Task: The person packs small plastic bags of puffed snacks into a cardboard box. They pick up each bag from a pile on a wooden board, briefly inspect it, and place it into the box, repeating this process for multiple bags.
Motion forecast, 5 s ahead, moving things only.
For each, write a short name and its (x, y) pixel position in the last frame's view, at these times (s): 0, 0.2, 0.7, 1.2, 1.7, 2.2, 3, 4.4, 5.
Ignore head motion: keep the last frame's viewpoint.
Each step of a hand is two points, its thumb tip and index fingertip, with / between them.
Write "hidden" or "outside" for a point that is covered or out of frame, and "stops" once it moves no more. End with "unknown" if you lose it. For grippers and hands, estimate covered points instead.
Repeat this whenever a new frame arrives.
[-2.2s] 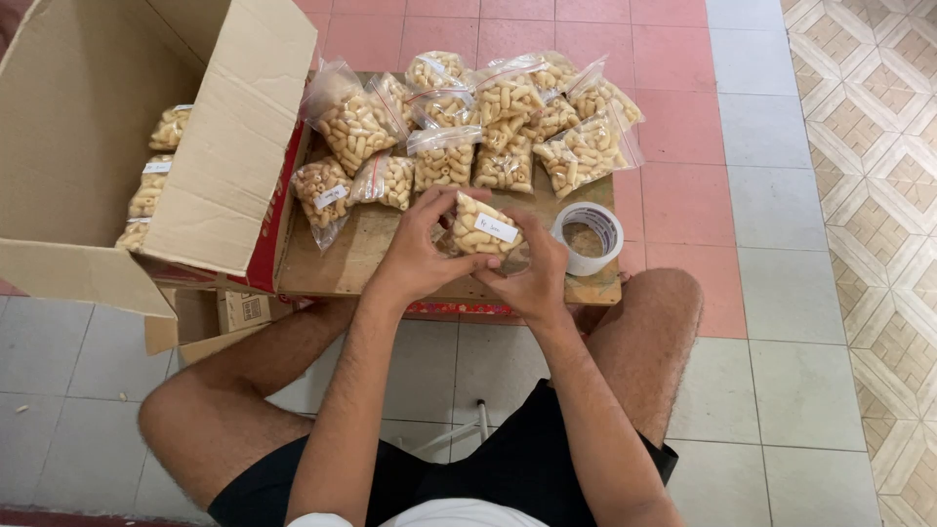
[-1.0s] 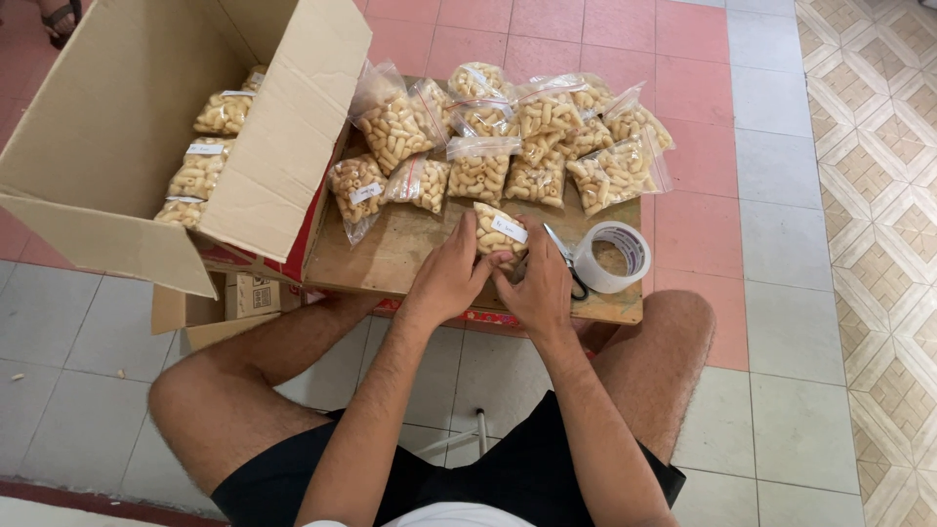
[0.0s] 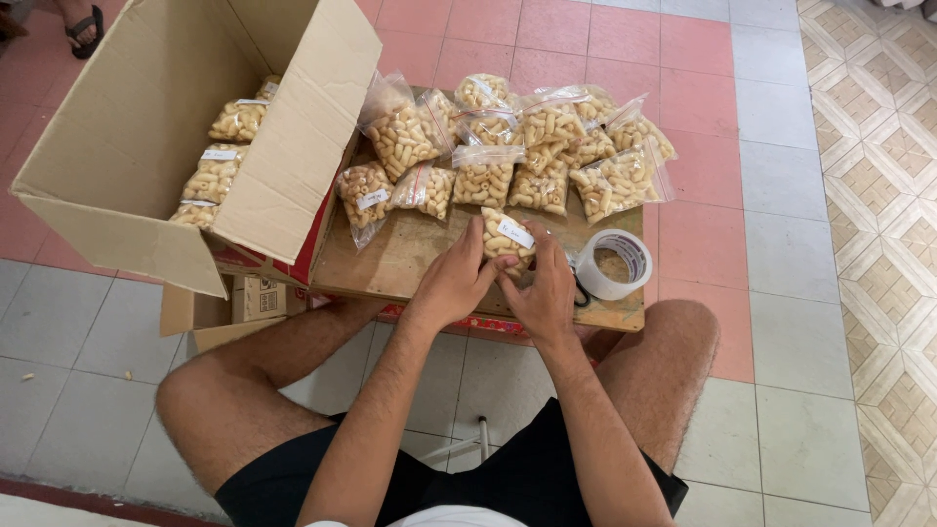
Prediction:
small labeled bag of puffed snacks: (507, 239) (506, 237) (504, 238) (501, 239) (501, 242) (500, 241) (501, 246) (237, 34) (259, 63)
large open cardboard box: (205, 143) (205, 143) (205, 143) (205, 143) (205, 143) (205, 143) (205, 143) (235, 123) (231, 121)
left hand: (510, 252)/(490, 228) (512, 253)/(490, 227) (510, 253)/(489, 234) (510, 255)/(487, 237) (507, 256)/(482, 233) (504, 255)/(482, 238) (507, 265)/(482, 243) (170, 181)/(179, 207) (180, 189)/(175, 221)
right hand: (497, 265)/(525, 222) (498, 266)/(525, 220) (495, 266)/(524, 220) (494, 267)/(522, 222) (491, 269)/(520, 221) (490, 268)/(517, 222) (491, 270)/(520, 224) (254, 27)/(262, 24) (286, 39)/(292, 45)

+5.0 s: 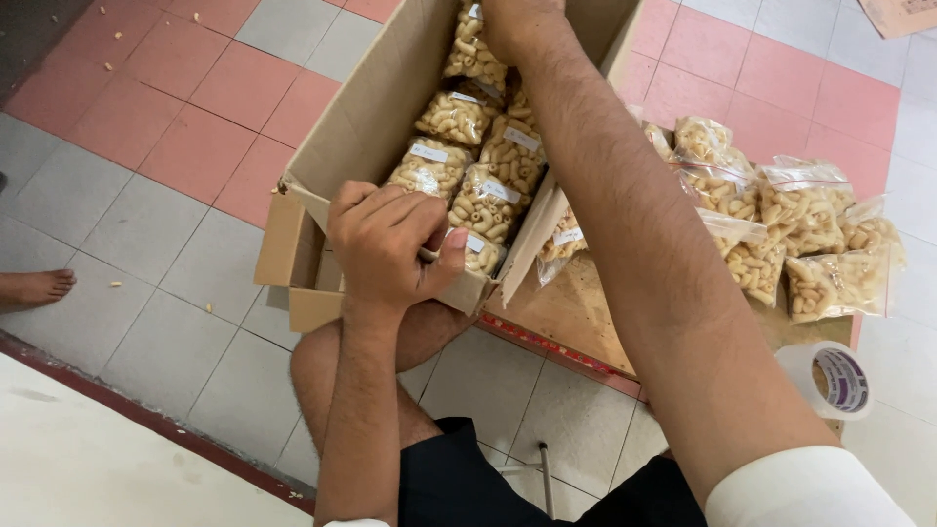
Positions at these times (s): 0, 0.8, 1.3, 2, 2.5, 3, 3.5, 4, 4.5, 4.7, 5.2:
small labeled bag of puffed snacks: (471, 51) (472, 72) (471, 74) (475, 76) (464, 67) (466, 73) (469, 78) (473, 76) stops
left hand: (464, 227)/(427, 249) (446, 216)/(418, 245) (444, 218)/(421, 245) (436, 232)/(417, 243) (435, 229)/(417, 240) (432, 228)/(415, 240) (434, 229)/(417, 241) (433, 232)/(414, 241) (425, 227)/(415, 237) (433, 228)/(413, 236) (416, 222)/(390, 233)
right hand: (503, 30)/(506, 36) (488, 49)/(487, 55) (494, 62)/(482, 67) (498, 46)/(467, 47) (473, 114)/(444, 121) (476, 99)/(444, 117) (497, 68)/(466, 76) (512, 64)/(472, 58) (512, 20)/(499, 24) (569, 165)/(545, 134) (704, 304)/(693, 289)

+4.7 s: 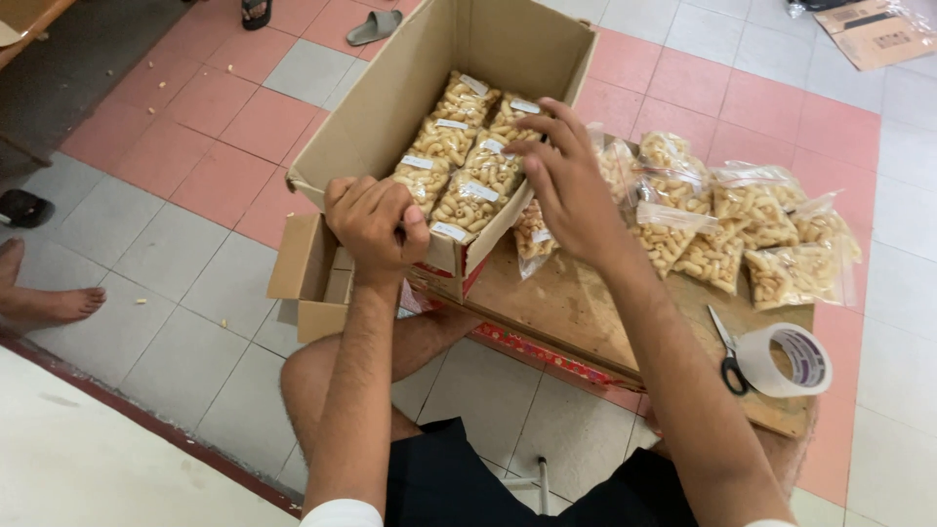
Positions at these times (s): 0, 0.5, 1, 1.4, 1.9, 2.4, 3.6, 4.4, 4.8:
zip bag of puffed snacks: (666, 239) (666, 239) (666, 239) (666, 239) (678, 256) (682, 262) (685, 277) (709, 275) (722, 272)
left hand: (416, 207)/(402, 221) (404, 208)/(384, 222) (389, 198)/(375, 223) (387, 199)/(368, 224) (384, 197)/(367, 223) (388, 202)/(372, 228) (393, 202)/(377, 219) (399, 196)/(381, 213) (436, 212)/(431, 219)
right hand: (525, 155)/(510, 135) (663, 286)/(651, 272) (639, 291)/(651, 257) (676, 292)/(671, 267) (660, 296)/(662, 269) (673, 289)/(675, 262) (642, 296)/(676, 262) (704, 277)/(714, 258) (698, 279)/(727, 253)

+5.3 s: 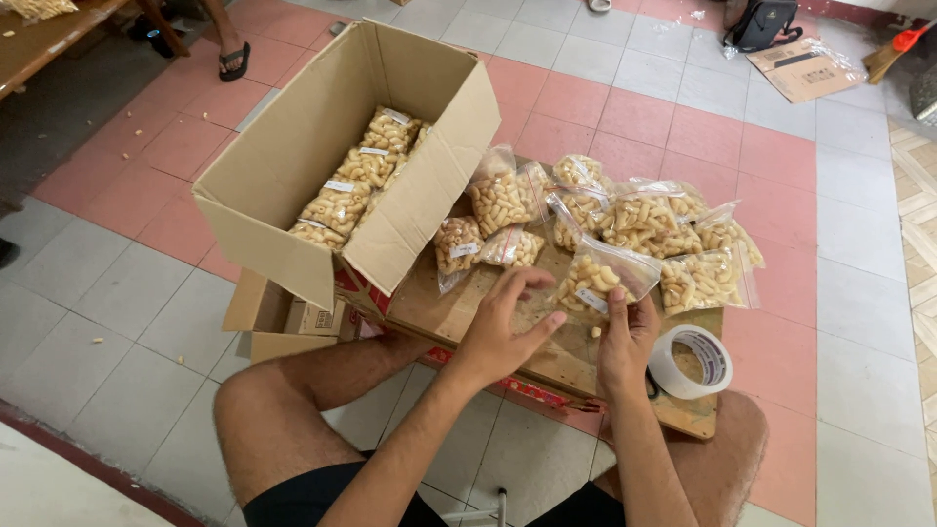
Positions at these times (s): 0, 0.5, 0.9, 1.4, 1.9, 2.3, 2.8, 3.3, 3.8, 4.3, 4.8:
left hand: (563, 320)/(553, 286) (585, 297)/(577, 272) (586, 291)/(575, 261) (585, 295)/(575, 268) (585, 289)/(578, 275) (587, 289)/(580, 285) (591, 297)/(582, 286) (591, 290)/(585, 285) (588, 291)/(583, 292) (582, 283)/(581, 286) (572, 276)/(568, 267)
right hand: (617, 287)/(615, 265) (604, 295)/(604, 272) (586, 298)/(597, 270) (599, 298)/(593, 275) (608, 298)/(595, 282) (608, 285)/(596, 278) (599, 293)/(607, 282) (615, 289)/(614, 279) (611, 290)/(613, 279) (627, 296)/(637, 276) (558, 301)/(571, 275)

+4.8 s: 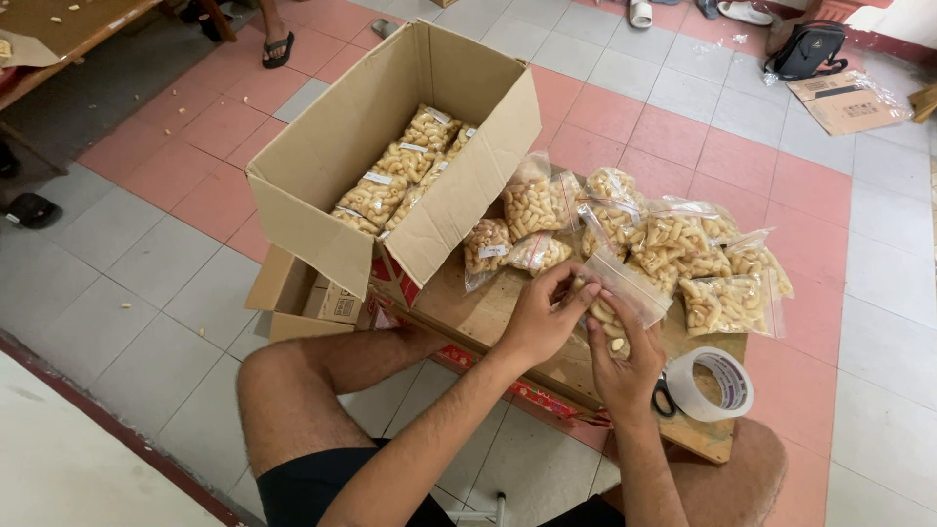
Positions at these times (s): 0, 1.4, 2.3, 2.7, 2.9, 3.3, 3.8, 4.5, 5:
zip bag of puffed snacks: (618, 302) (606, 320) (601, 321) (591, 324) (587, 320) (583, 317) (597, 332) (593, 323) (562, 346)
left hand: (603, 288)/(598, 279) (615, 316)/(599, 289) (609, 345)/(589, 287) (592, 345)/(588, 296) (584, 340)/(588, 293) (586, 334)/(588, 292) (594, 353)/(608, 300) (596, 348)/(599, 292) (569, 388)/(563, 286)
right hand: (586, 312)/(601, 287) (572, 342)/(626, 304) (585, 334)/(636, 298) (586, 332)/(624, 299) (589, 332)/(611, 307) (583, 329)/(603, 302) (585, 327)/(609, 298) (583, 331)/(616, 301) (556, 331)/(593, 303)

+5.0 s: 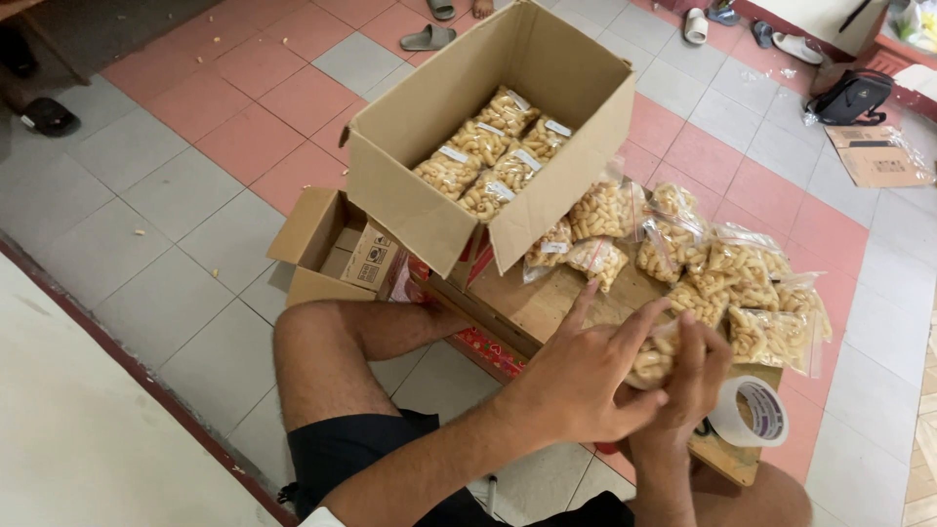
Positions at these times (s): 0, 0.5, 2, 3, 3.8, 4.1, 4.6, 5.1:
zip bag of puffed snacks: (654, 356) (674, 215) hidden hidden hidden hidden hidden hidden
left hand: (667, 398)/(673, 299) (458, 193)/(466, 180) (450, 197)/(442, 201) stops
right hand: (637, 338)/(693, 319) (624, 204)/(690, 148) (458, 216)/(479, 203) (481, 215)/(474, 199) (466, 223)/(450, 213) (448, 239)/(463, 212) (459, 223)/(454, 193) (457, 221)/(468, 179)

